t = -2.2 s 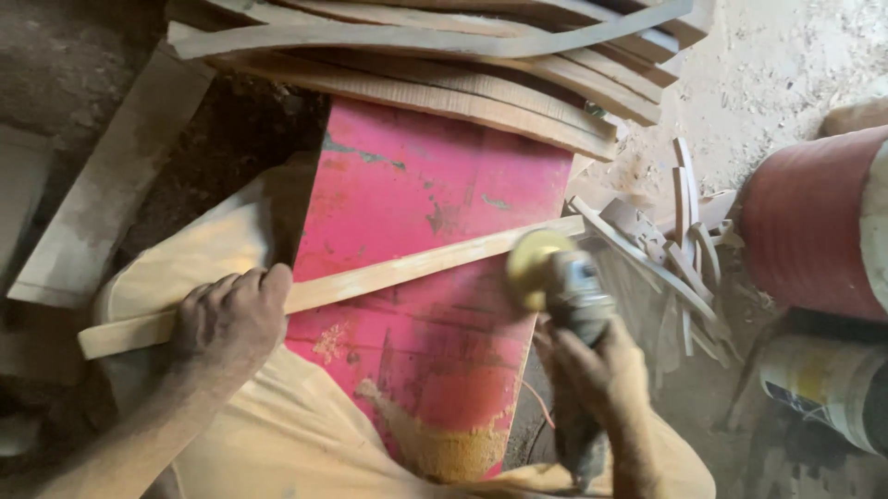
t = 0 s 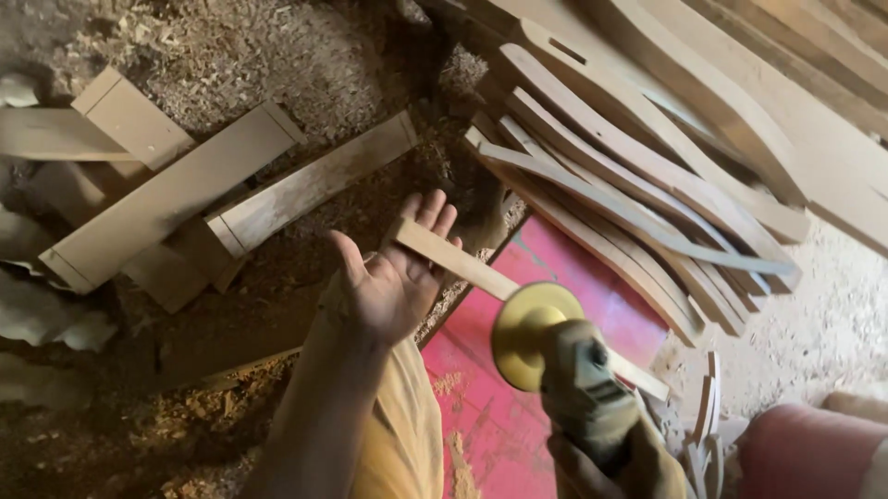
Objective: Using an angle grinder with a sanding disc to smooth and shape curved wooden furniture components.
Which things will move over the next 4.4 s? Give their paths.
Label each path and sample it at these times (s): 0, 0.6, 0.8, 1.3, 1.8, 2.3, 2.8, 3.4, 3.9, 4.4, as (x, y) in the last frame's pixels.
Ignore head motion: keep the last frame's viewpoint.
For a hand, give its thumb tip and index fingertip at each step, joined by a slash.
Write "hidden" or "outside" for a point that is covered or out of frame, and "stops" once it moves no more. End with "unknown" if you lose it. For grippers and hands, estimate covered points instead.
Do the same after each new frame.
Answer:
angle grinder with yellow sanding disc: (586, 395) (514, 328) (502, 316) (538, 346) (565, 373) (596, 396) (585, 388) (493, 319) (545, 362) (570, 387)
curved wooden slat: (520, 298) (598, 353) (588, 346) (440, 255) (489, 279) (527, 299) (517, 297) (552, 326) (470, 279) (512, 306)
left hand: (326, 236)/(420, 196) (321, 229)/(433, 201) (318, 234)/(428, 202) (329, 226)/(432, 203) (373, 233)/(427, 199) (389, 229)/(420, 197) (349, 227)/(416, 200) (320, 240)/(431, 213) (382, 238)/(426, 208) (399, 240)/(402, 225)
right hand: (555, 436)/(596, 368) (487, 372)/(524, 319) (478, 370)/(519, 320) (509, 389)/(550, 332) (531, 409)/(570, 363) (570, 425)/(594, 394) (561, 416)/(587, 391) (464, 370)/(512, 313) (510, 394)/(552, 362) (542, 407)/(583, 390)

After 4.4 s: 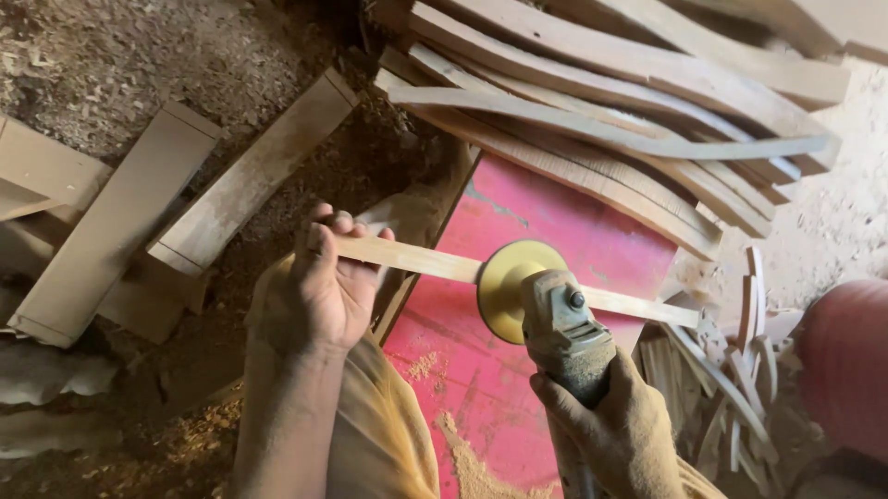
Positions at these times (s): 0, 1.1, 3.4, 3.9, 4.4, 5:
angle grinder with yellow sanding disc: (569, 344) (630, 376) (744, 430) (708, 402) (660, 385) (608, 379)
curved wooden slat: (475, 272) (495, 287) hidden (385, 279) (409, 280) (487, 294)
right hand: (536, 375)/(588, 342) (604, 394)/(631, 383) (722, 424)/(742, 433) (686, 408)/(712, 413) (641, 398)/(666, 390) (586, 415)/(624, 375)

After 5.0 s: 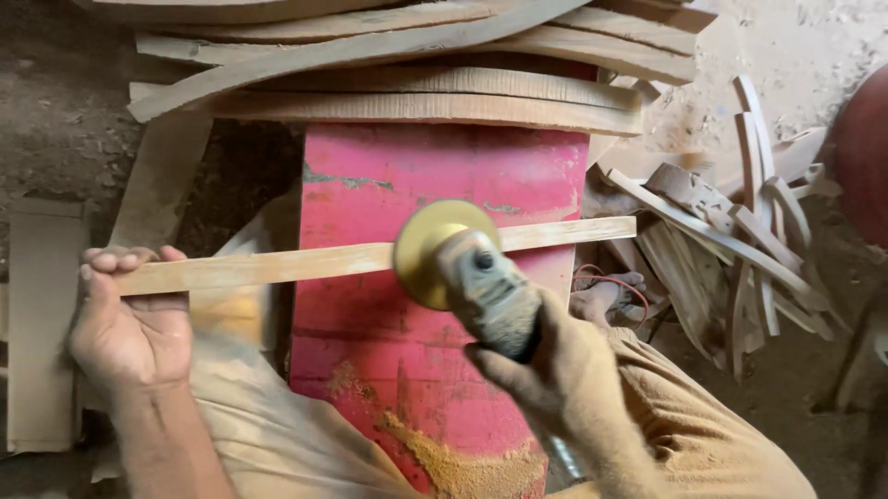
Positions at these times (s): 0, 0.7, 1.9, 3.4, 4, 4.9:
angle grinder with yellow sanding disc: (493, 305) (413, 447) (273, 411) (557, 325) (652, 310) (631, 340)
curved wooden slat: (372, 258) (327, 277) (172, 265) (353, 254) (321, 261) (314, 271)
left hand: (96, 276)/(103, 278) outside/(35, 272) (111, 285)/(125, 235) (67, 278)/(98, 245) (61, 286)/(82, 266) (42, 245)/(56, 233)
right hand: (472, 354)/(514, 292) outside/(458, 411) outside/(299, 360) (534, 357)/(548, 319) (632, 315)/(641, 309) (611, 376)/(620, 336)

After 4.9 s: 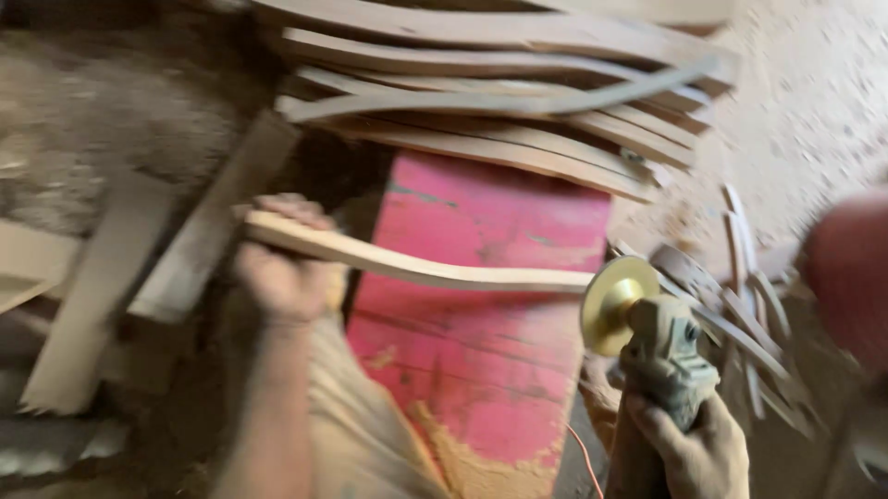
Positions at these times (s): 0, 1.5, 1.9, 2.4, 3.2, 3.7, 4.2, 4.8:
angle grinder with yellow sanding disc: (663, 374) (510, 356) (568, 361) (635, 370) (696, 391) (676, 383) (536, 335) (406, 303)
curved wooden slat: (423, 272) (405, 274) (437, 275) (417, 281) (390, 276) (458, 234) (447, 223) (450, 240)
left hand: (248, 213)/(264, 206) (258, 221)/(276, 229) (249, 217)/(269, 233) (227, 229)/(243, 248) (192, 221)/(206, 238) (274, 193)/(276, 179) (313, 223)/(304, 196) (313, 236)/(296, 209)
right hand: (645, 402)/(653, 371) (488, 389)/(510, 357) (542, 381)/(570, 366) (613, 368)/(635, 367) (692, 372)/(687, 379) (669, 386)/(666, 378) (518, 395)/(538, 322) (374, 366)/(407, 295)

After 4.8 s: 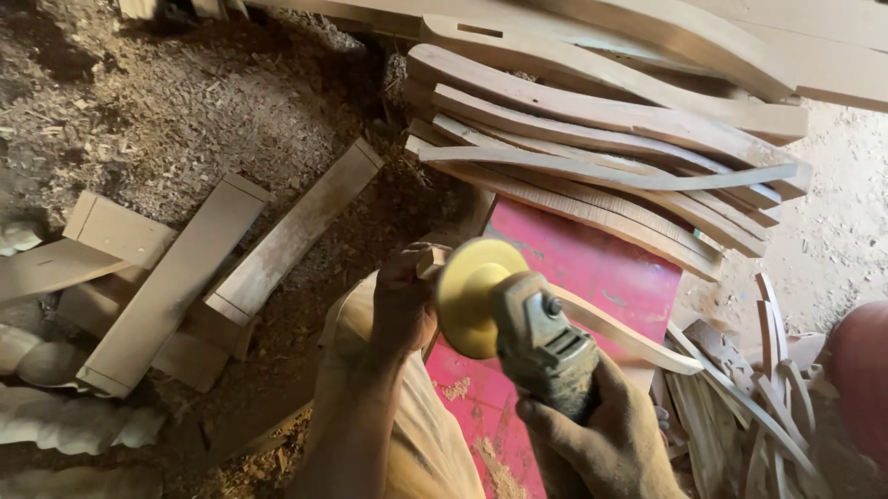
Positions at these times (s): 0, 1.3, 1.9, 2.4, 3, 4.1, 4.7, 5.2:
angle grinder with yellow sanding disc: (548, 358) (683, 434) (734, 462) (745, 475) (624, 418) (619, 417) (670, 437) (723, 452)
curved wooden slat: (569, 304) (480, 286) (485, 289) (498, 281) (523, 274) (517, 297) (507, 303) (528, 303)
left hand: (441, 281)/(431, 255) (392, 273)/(379, 252) (399, 265)/(389, 242) (358, 236)/(376, 229) (427, 248)/(444, 247) (408, 261)/(419, 261) (383, 258)/(383, 271) unknown
right hand: (525, 411)/(541, 349) (665, 437)/(675, 432) (726, 447)/(722, 457) (739, 468)/(730, 468) (598, 470)/(628, 406) (595, 453)/(615, 413) (654, 453)/(659, 431) (709, 453)/(716, 449)

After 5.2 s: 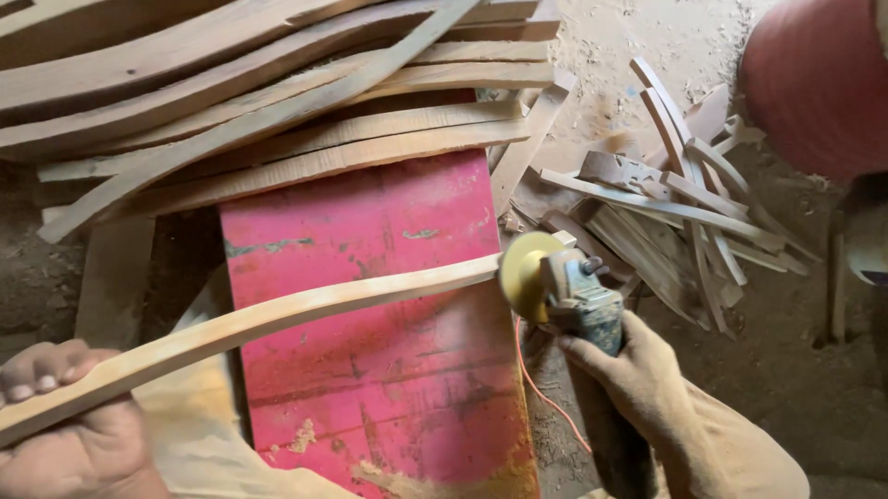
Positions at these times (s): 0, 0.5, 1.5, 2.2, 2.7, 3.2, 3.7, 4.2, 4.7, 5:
angle grinder with yellow sanding disc: (588, 330) (670, 317) (754, 300) (698, 319) (618, 372) (577, 332) (609, 342) (603, 333) (593, 325) (542, 331)
curved wooden slat: (322, 295) (309, 300) (758, 154) stops
curved wooden slat with saw marks: (305, 166) (305, 166) (346, 122) (341, 278) (321, 290) (333, 293) (323, 296) (315, 299) stops
right hand: (569, 344)/(587, 326) (650, 315)/(670, 321) (774, 293)/(733, 291) (717, 300)/(677, 304) (612, 379)/(597, 375) (559, 354)/(582, 335) (585, 339)/(605, 332) (582, 333)/(602, 325) (575, 336)/(592, 322) (532, 349)/(559, 328)

